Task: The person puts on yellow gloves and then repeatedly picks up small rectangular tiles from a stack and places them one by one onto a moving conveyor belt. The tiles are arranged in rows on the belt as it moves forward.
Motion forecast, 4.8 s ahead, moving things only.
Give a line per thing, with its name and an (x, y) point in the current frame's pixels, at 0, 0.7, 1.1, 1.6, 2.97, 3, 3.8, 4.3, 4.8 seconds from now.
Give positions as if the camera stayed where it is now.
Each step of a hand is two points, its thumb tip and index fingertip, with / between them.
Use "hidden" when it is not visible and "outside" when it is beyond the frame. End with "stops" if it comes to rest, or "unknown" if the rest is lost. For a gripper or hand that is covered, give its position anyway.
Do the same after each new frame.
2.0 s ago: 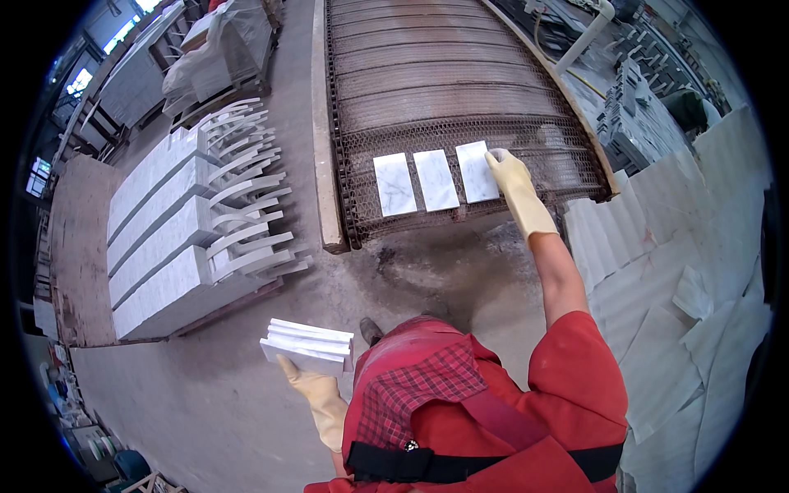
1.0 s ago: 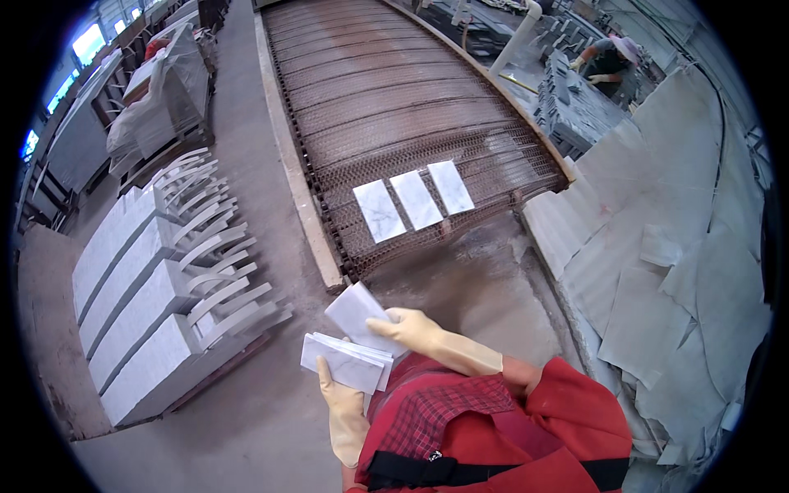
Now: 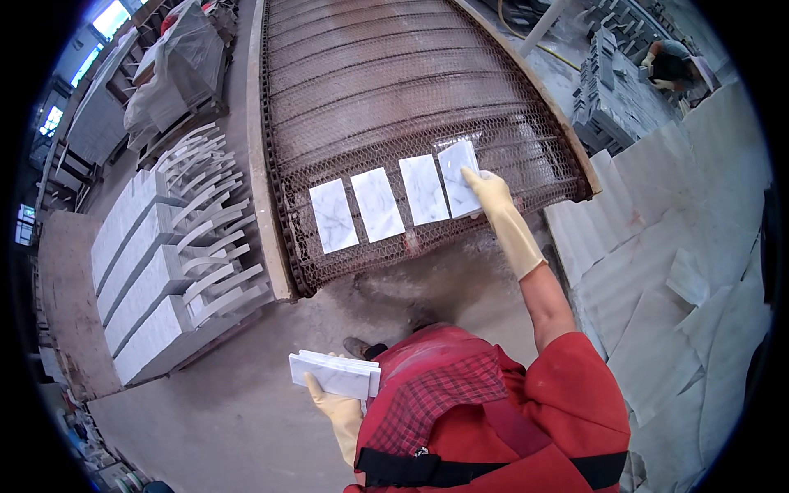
white marble tile: (459, 180) (460, 175) (449, 159) stops
white marble tile: (464, 177) (486, 166) (497, 165) (486, 151) stops
white marble tile: hidden hidden hidden hidden hidden hidden hidden (431, 257) (520, 142)
thin stack of marble tiles: (334, 373) (351, 371) (356, 369) (363, 364) (349, 370) (350, 371) (352, 353) (406, 309) (353, 346)
left hand: (302, 377)/(320, 357) (320, 373)/(337, 353) (325, 372)/(341, 352) (330, 368)/(346, 348) (318, 376)/(334, 354) (318, 376)/(334, 355) (324, 360)/(348, 321) (387, 301)/(404, 289) (328, 342)/(343, 327)
right hand: (463, 170)/(465, 182) (489, 153)/(493, 165) (504, 151)/(512, 150) (366, 213)/(372, 178) (353, 192)/(361, 164) (354, 191)/(362, 163) (361, 340)/(362, 332) (436, 238)/(441, 253) (527, 123)/(531, 136)

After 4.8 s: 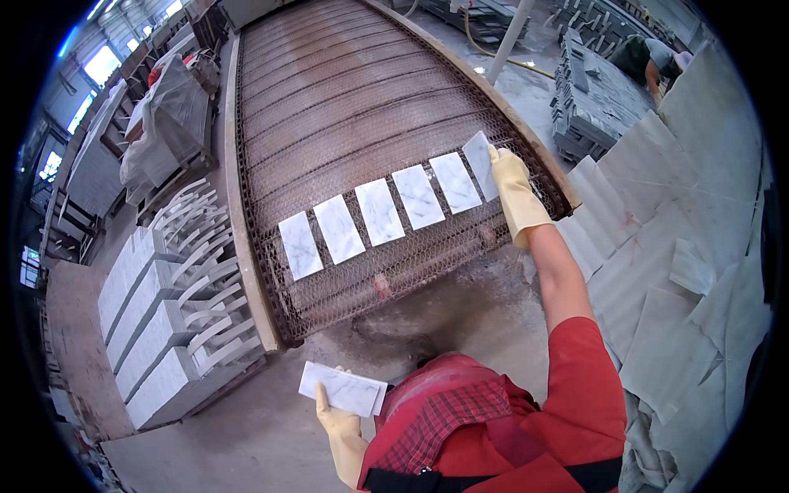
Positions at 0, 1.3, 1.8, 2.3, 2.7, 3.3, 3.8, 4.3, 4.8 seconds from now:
white marble tile: (483, 166) (461, 162) stops
thin stack of marble tiles: (343, 389) (356, 396) (354, 364) (369, 327) (375, 336) (373, 337) (364, 339) (370, 336) (371, 331)
left hand: (317, 386)/(333, 372) (329, 396)/(345, 379) (327, 366)/(342, 342) (383, 362)/(366, 344) (388, 370)/(373, 356) (384, 371)/(372, 357) (372, 373)/(359, 354) (374, 374)/(363, 357) (372, 367)/(362, 354)
right hand: (489, 146)/(497, 157) (437, 202)/(441, 181) (371, 376)/(368, 376) (375, 335)/(369, 339) (380, 342)/(378, 350) (378, 343)/(375, 350) (372, 346)/(365, 352) (376, 345)/(373, 355) (376, 331)/(373, 348)

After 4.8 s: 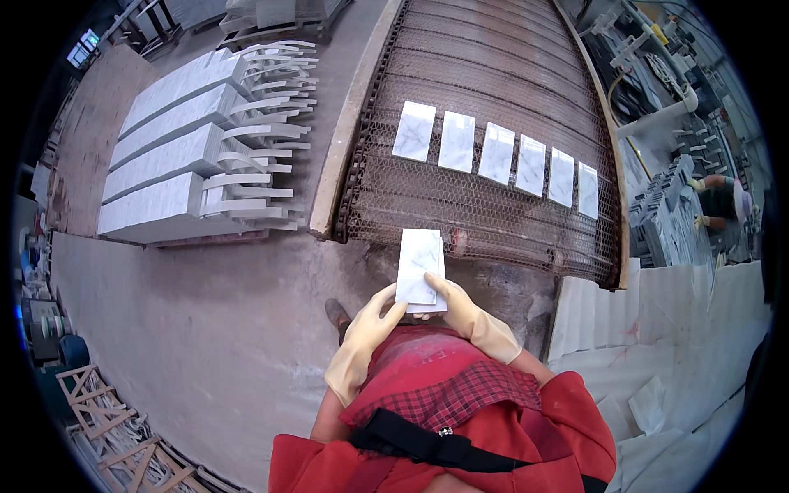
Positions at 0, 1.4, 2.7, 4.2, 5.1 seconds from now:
thin stack of marble tiles: (422, 270) (411, 261) (410, 250) (418, 221) hidden
white marble tile: hidden hidden hidden (428, 222) (451, 217)
left hand: (402, 303)/(395, 286) (366, 290)/(372, 279) (365, 297)/(368, 284) (396, 247)/(412, 259) (388, 236)/(404, 248)
right hand: (430, 273)/(411, 286) (407, 267)/(398, 272) (405, 257)/(400, 265) (421, 228)/(426, 235) (453, 218)/(450, 224)

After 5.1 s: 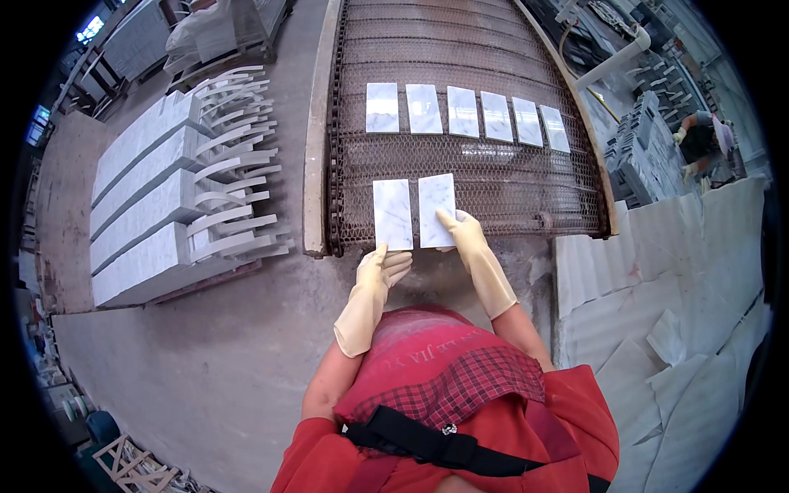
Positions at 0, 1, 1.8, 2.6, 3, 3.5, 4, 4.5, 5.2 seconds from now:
white marble tile: (392, 214) (391, 190) stops
white marble tile: (436, 211) (437, 188) stops
thick stack of marble tiles: hidden hidden (198, 256) (196, 256) (199, 255) (200, 249) (216, 277) (331, 295) (417, 253)
left hand: (381, 241)/(398, 249) (273, 293)/(281, 291) (241, 245)/(245, 245) (182, 230)/(176, 222) (193, 236)/(190, 235) (194, 250)/(171, 236) (202, 262)/(189, 264) (272, 294)/(298, 277) (393, 250)/(419, 244)
right hand: (439, 211)/(436, 217) (383, 223)/(373, 222) (260, 250)/(262, 250) (260, 257)/(261, 256) (262, 258)/(265, 259) (264, 267)/(268, 268) (290, 266)/(291, 266) (315, 295)/(321, 285) (430, 243)/(417, 240)

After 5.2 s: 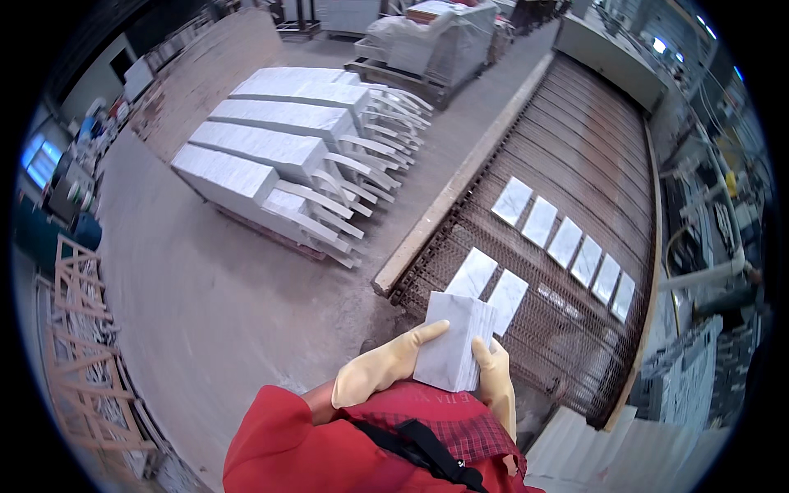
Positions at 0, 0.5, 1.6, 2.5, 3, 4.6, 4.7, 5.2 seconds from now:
thick stack of marble tiles: (454, 341) (408, 337) (374, 338) (366, 341) (379, 343) (401, 370) (418, 370) (461, 359)
white marble tile: hidden (518, 344) (542, 308) stops
white marble tile: hidden (518, 345) (546, 309) (569, 328) stops
white marble tile: hidden (512, 347) (546, 309) (583, 334) (595, 344) stops
left hand: (445, 324)/(464, 334) (414, 316)/(435, 330) (378, 325)/(407, 325) (364, 334)/(395, 325) (377, 340)/(411, 321) (416, 373)/(437, 365) (437, 378)/(460, 369) (470, 368)/(473, 371)
right hand: (474, 338)/(464, 330) (516, 338)/(506, 339) (551, 301)/(543, 306) (587, 326)/(585, 332) (531, 354)/(515, 353) (570, 364)/(568, 364) (501, 392)/(494, 384) (485, 383)/(473, 375)

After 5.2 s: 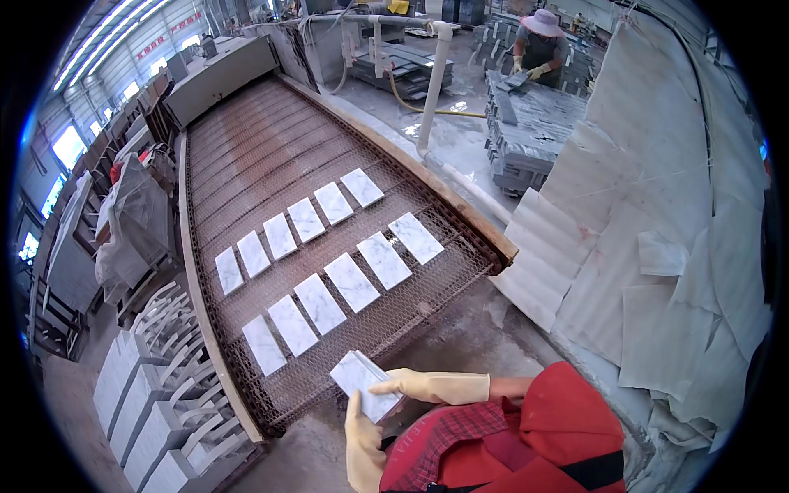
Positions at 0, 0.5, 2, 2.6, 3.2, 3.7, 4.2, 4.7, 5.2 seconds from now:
thick stack of marble tiles: (366, 386) (370, 387) (377, 395) (366, 391) (358, 387) (367, 384) (359, 382) (331, 376) (334, 375)
white marble tile: hidden hidden hidden (364, 391) (352, 385) (301, 402) stops
left hand: (355, 395)/(370, 387) (375, 409)/(390, 404) (391, 416)/(397, 399) (381, 416)/(372, 415) (347, 414)/(351, 405) (298, 433)/(300, 417) (309, 423)/(315, 410) stops
right hand: (371, 390)/(366, 393) (378, 390)/(372, 394) (387, 403)/(384, 400) (373, 384)/(367, 405) (366, 381)/(365, 404) (369, 375)/(366, 397) (362, 379)/(366, 390) (327, 380)/(336, 381) (331, 381)/(339, 379)

